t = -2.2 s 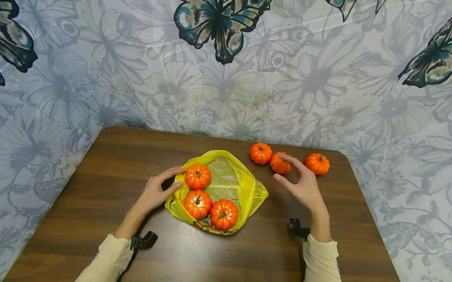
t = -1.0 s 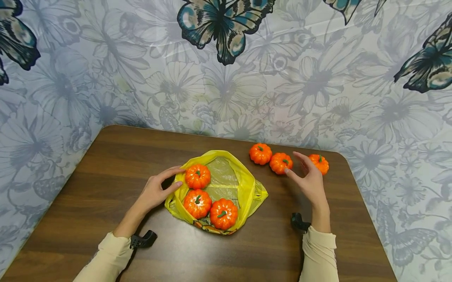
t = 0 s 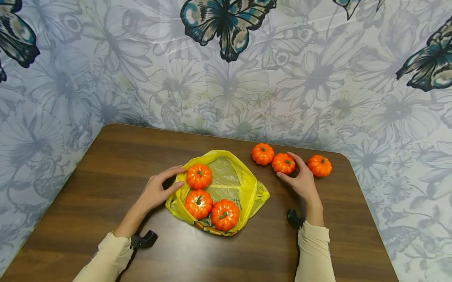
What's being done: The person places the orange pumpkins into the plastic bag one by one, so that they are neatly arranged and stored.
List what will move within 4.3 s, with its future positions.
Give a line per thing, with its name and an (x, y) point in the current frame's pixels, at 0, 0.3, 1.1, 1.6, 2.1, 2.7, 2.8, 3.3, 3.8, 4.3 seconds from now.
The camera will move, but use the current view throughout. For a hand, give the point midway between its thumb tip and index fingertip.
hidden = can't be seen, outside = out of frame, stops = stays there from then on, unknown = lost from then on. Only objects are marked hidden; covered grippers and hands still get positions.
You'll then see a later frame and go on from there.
small orange pumpkin: (284, 164) (286, 163) (290, 157) (282, 156) (262, 154) (237, 162) (234, 164) (226, 171) (225, 173) (223, 165)
right hand: (283, 163) (286, 162) (290, 157) (281, 156) (262, 155) (236, 161) (233, 163) (224, 171) (223, 172) (235, 171)

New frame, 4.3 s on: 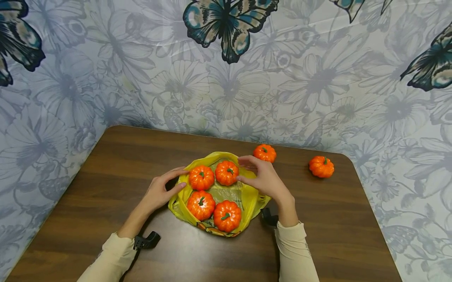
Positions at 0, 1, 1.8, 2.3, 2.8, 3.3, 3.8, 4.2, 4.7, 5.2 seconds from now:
small orange pumpkin: (265, 154) (265, 154) (265, 154) (265, 154) (265, 154) (264, 153) (263, 155) (265, 154) (266, 155) (257, 159)
right hand: (237, 171) (229, 183) (265, 156) (277, 154) (270, 153) (266, 155) (267, 156) (268, 155) (271, 157) (263, 161)

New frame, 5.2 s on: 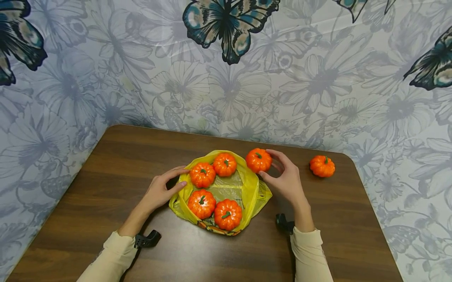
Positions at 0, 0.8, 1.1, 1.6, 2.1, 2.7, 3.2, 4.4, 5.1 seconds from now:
small orange pumpkin: (258, 161) (239, 176) (233, 183) (228, 187) (224, 188) stops
right hand: (264, 162) (243, 178) (237, 185) (231, 188) (232, 188) (239, 181) (262, 168) (324, 162) (330, 164)

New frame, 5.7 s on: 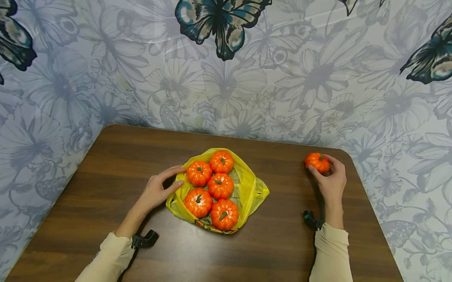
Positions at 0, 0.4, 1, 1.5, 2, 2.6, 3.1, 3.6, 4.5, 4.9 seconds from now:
small orange pumpkin: (317, 163) (312, 163) (305, 161) (278, 160) (271, 160) (252, 164) (241, 174) (242, 177) (244, 181) (244, 182)
right hand: (319, 161) (315, 162) (306, 160) (280, 158) (272, 159) (254, 164) (244, 174) (242, 177) (243, 182) (243, 182)

